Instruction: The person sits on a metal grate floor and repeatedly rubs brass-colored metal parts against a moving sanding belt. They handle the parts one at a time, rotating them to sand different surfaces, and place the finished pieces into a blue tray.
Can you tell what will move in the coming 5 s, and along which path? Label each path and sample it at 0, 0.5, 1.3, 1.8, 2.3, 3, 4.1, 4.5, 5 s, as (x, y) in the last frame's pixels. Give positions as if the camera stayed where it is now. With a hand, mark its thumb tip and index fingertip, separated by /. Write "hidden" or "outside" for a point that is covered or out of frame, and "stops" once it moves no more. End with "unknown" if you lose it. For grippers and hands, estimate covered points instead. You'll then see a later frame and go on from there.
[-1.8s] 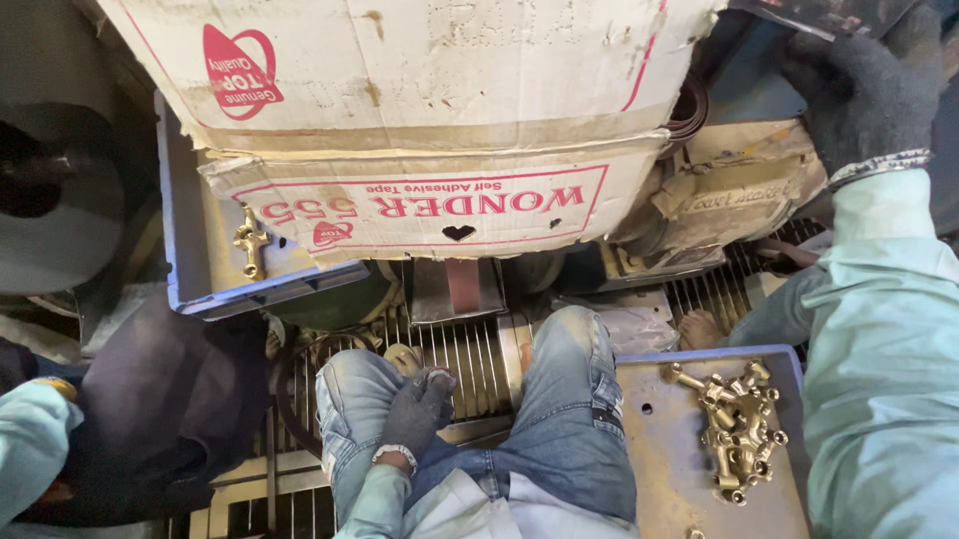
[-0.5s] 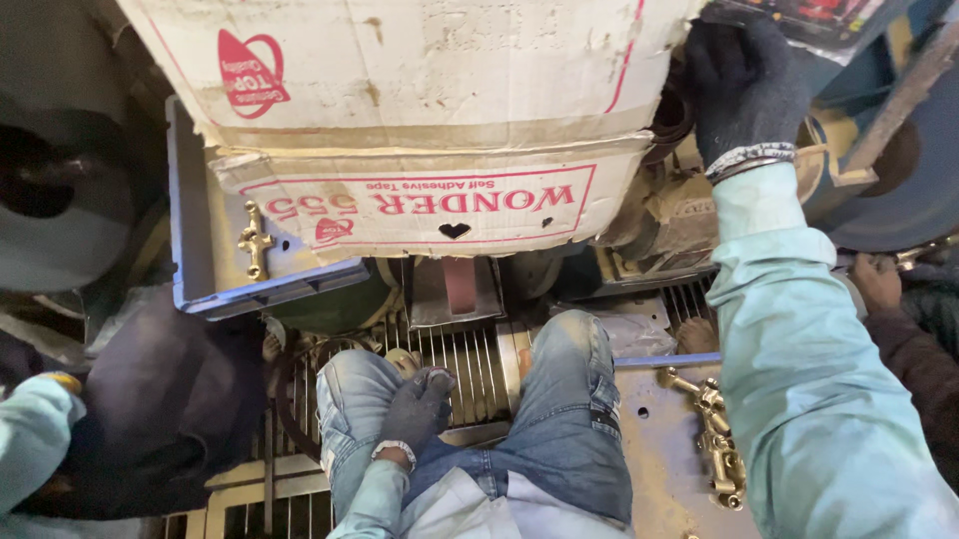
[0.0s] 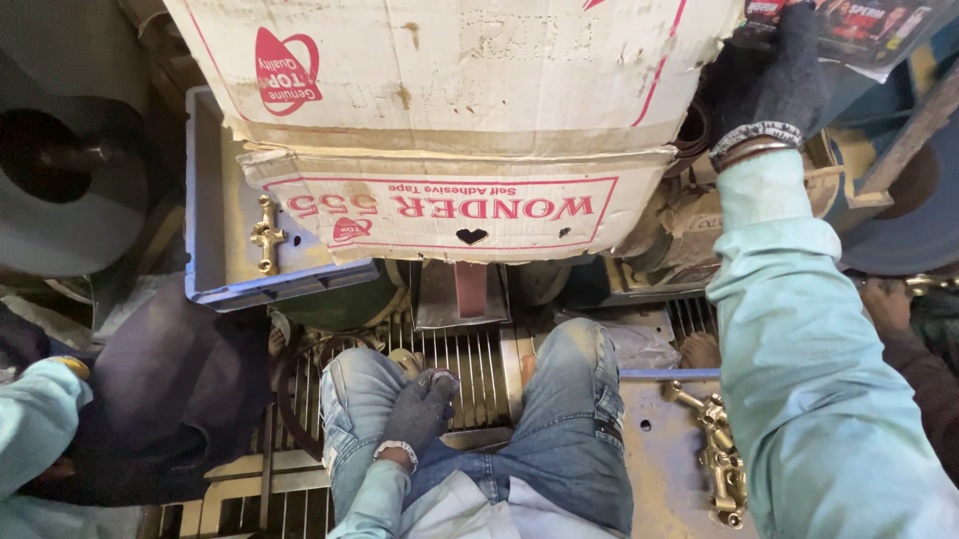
left hand: (450, 377)/(458, 383) (452, 379)/(457, 384) (452, 377)/(457, 383) (452, 376)/(459, 381) (453, 379)/(458, 383) (457, 376)/(460, 383) (501, 435)/(500, 429) (527, 364)/(524, 366) (521, 401)/(520, 402)
right hand: (744, 33)/outside (748, 74)/(779, 50) (842, 76)/(838, 56) (899, 66)/(939, 33) (898, 43)/outside outside (628, 473)/(637, 467) (729, 300)/(737, 281) (628, 390)/(637, 384)

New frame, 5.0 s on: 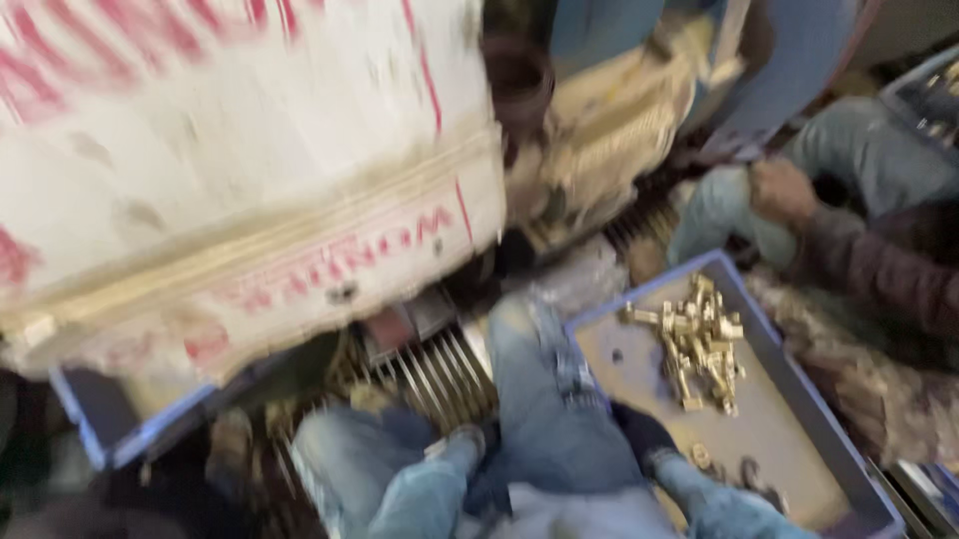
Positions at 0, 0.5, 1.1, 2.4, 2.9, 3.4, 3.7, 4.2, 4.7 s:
brass cross-shaped tap fitting: hidden hidden hidden (740, 434) (680, 448) (688, 406) (554, 421) (480, 424) (459, 394)
left hand: (516, 451)/(515, 451) (528, 496)/(527, 494) (535, 477)/(536, 473) (453, 462)/(458, 445) (462, 454)/(475, 461) (520, 465)/(526, 451) (562, 513)/(549, 477) (435, 472)/(440, 458) (403, 417)/(425, 423)
right hand: (609, 403)/(615, 389) (622, 480)/(621, 460) (609, 453)/(606, 440) (715, 473)/(744, 461) (671, 467)/(664, 461) (730, 354)/(679, 349) (612, 384)/(562, 369) (536, 388)/(511, 380) (501, 361)/(493, 363)

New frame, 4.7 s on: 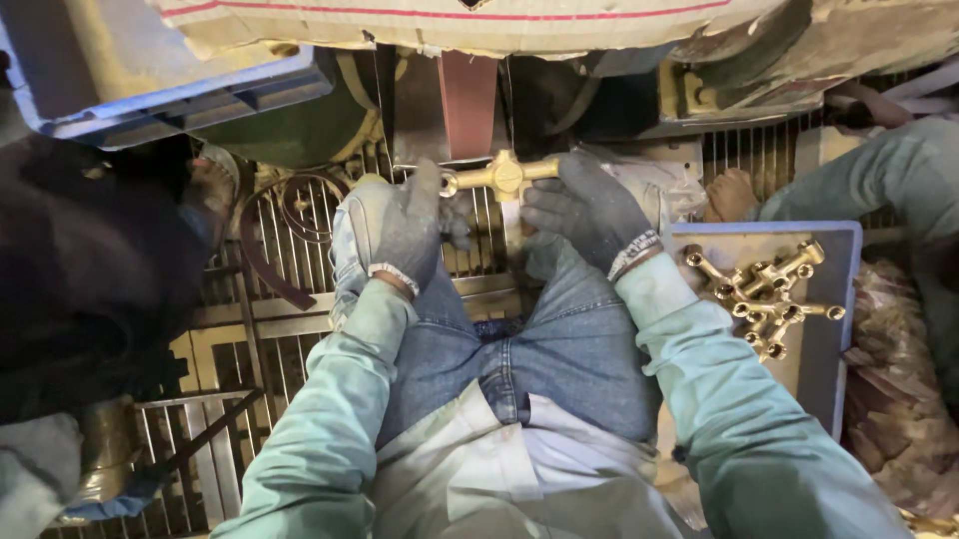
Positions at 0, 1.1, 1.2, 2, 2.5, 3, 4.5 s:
brass cross-shaped tap fitting: (505, 175) (516, 171) (519, 170) (478, 194) (468, 173) (451, 187) (494, 161)
left hand: (433, 167)/(452, 189) (496, 185)/(482, 183) (512, 192)/(494, 174) (427, 202)/(432, 189) (423, 178)/(420, 171) (450, 180)/(425, 173) (425, 148)/(444, 160)
right hand: (571, 161)/(555, 162) (534, 166)/(547, 154) (528, 164)/(545, 154) (553, 170)/(528, 178) (523, 157)/(501, 155) (459, 205)/(475, 194) (548, 133)/(536, 145)

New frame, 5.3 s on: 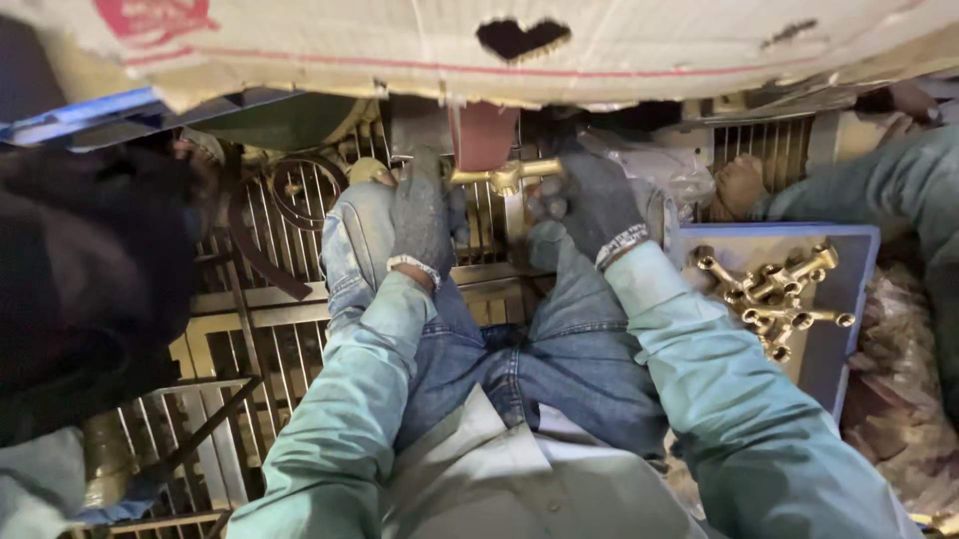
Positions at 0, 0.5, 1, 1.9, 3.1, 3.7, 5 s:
brass cross-shaped tap fitting: (505, 177) (502, 215) (469, 196) (460, 172) (542, 308) (498, 196) (497, 172)
left hand: (426, 151)/(448, 167) (439, 247)/(423, 201) (427, 201)/(414, 188) (401, 144)/(420, 181) (405, 270)/(434, 256) (418, 167)/(447, 197) (411, 168)/(433, 178)
right hand: (554, 182)/(550, 148) (579, 185)/(543, 179) (492, 208)/(500, 198) (517, 200)/(509, 199) (523, 366)/(518, 333) (566, 183)/(551, 186) (551, 143)/(537, 154)

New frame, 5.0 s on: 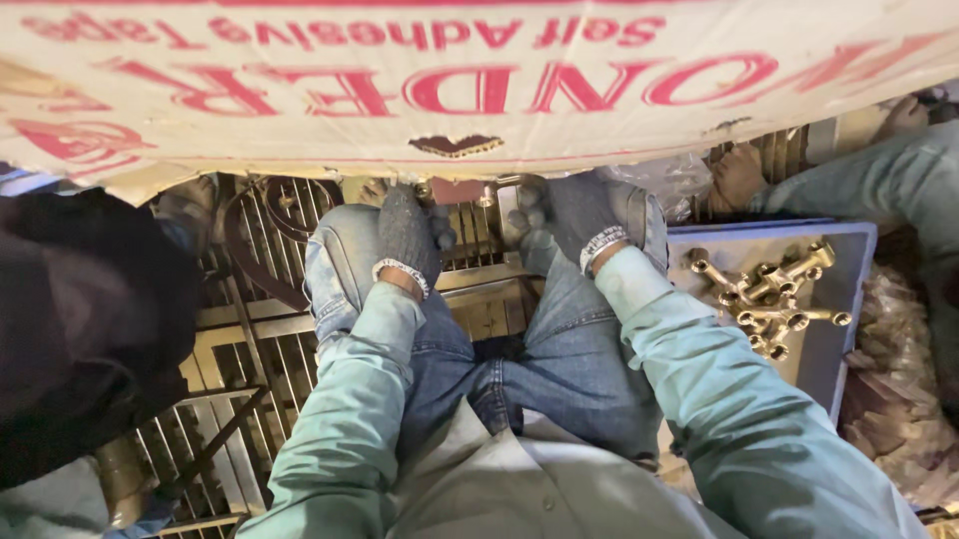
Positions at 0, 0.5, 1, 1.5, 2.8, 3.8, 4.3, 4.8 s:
brass cross-shaped tap fitting: (491, 189) (494, 186) (513, 267) (467, 215) (448, 207) (503, 251) (490, 213) (492, 210)
left hand: (404, 186)/(427, 195) (413, 173)/(428, 186) (452, 321)/(426, 266) (414, 222)/(413, 225) (386, 191)/(398, 216) (492, 286)/(489, 252) (474, 223)/(476, 224) (475, 216)/(480, 224)
right hand: (546, 159)/(533, 170) (542, 174)/(531, 178) (571, 255)/(552, 217) (511, 196)/(506, 205) (505, 225)/(502, 228) (501, 284)/(507, 228) (489, 219)/(480, 206) (506, 208)/(503, 204)

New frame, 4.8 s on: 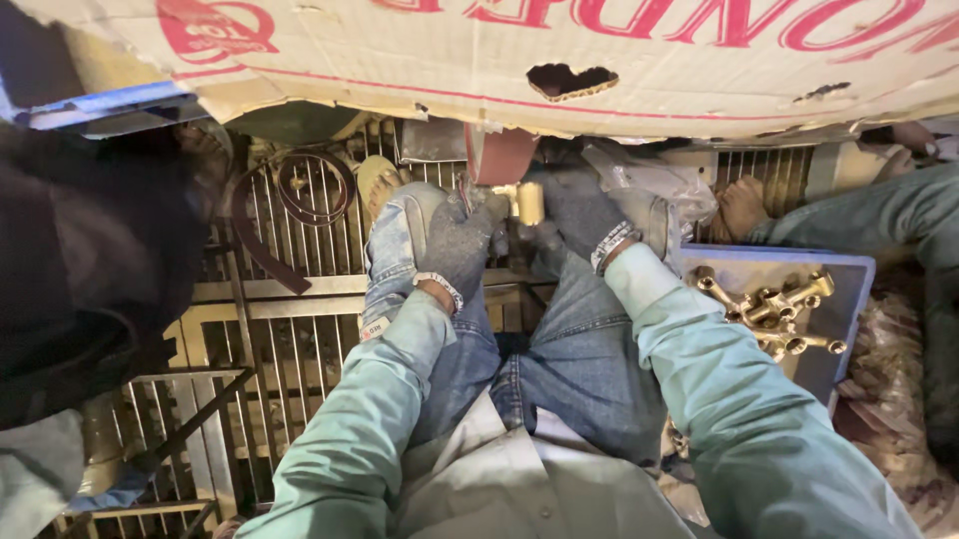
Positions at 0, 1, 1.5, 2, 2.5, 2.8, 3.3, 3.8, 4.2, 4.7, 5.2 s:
brass cross-shaped tap fitting: (518, 198) (547, 312) (509, 190) (501, 194) (492, 190) (502, 193) (519, 196) (509, 194) (504, 191) (493, 199) (500, 257)
left hand: (503, 200)/(507, 209) (483, 254)/(497, 259) (448, 161)/(461, 183) (443, 160)/(450, 182) (437, 164)/(440, 177) (444, 156)/(454, 177) (456, 170)/(468, 182) (450, 163)/(456, 177) (444, 162)/(452, 181) (436, 168)/(446, 184) (430, 211)/(437, 191)
right hand: (532, 197)/(528, 195) (589, 289)/(545, 273) (553, 183)/(553, 200) (537, 212)/(535, 197) (533, 214)/(531, 190) (537, 192)/(543, 191) (559, 191)/(559, 198) (545, 192)/(548, 215) (545, 208)/(543, 199) (533, 221)/(534, 205) (534, 305)/(540, 256)

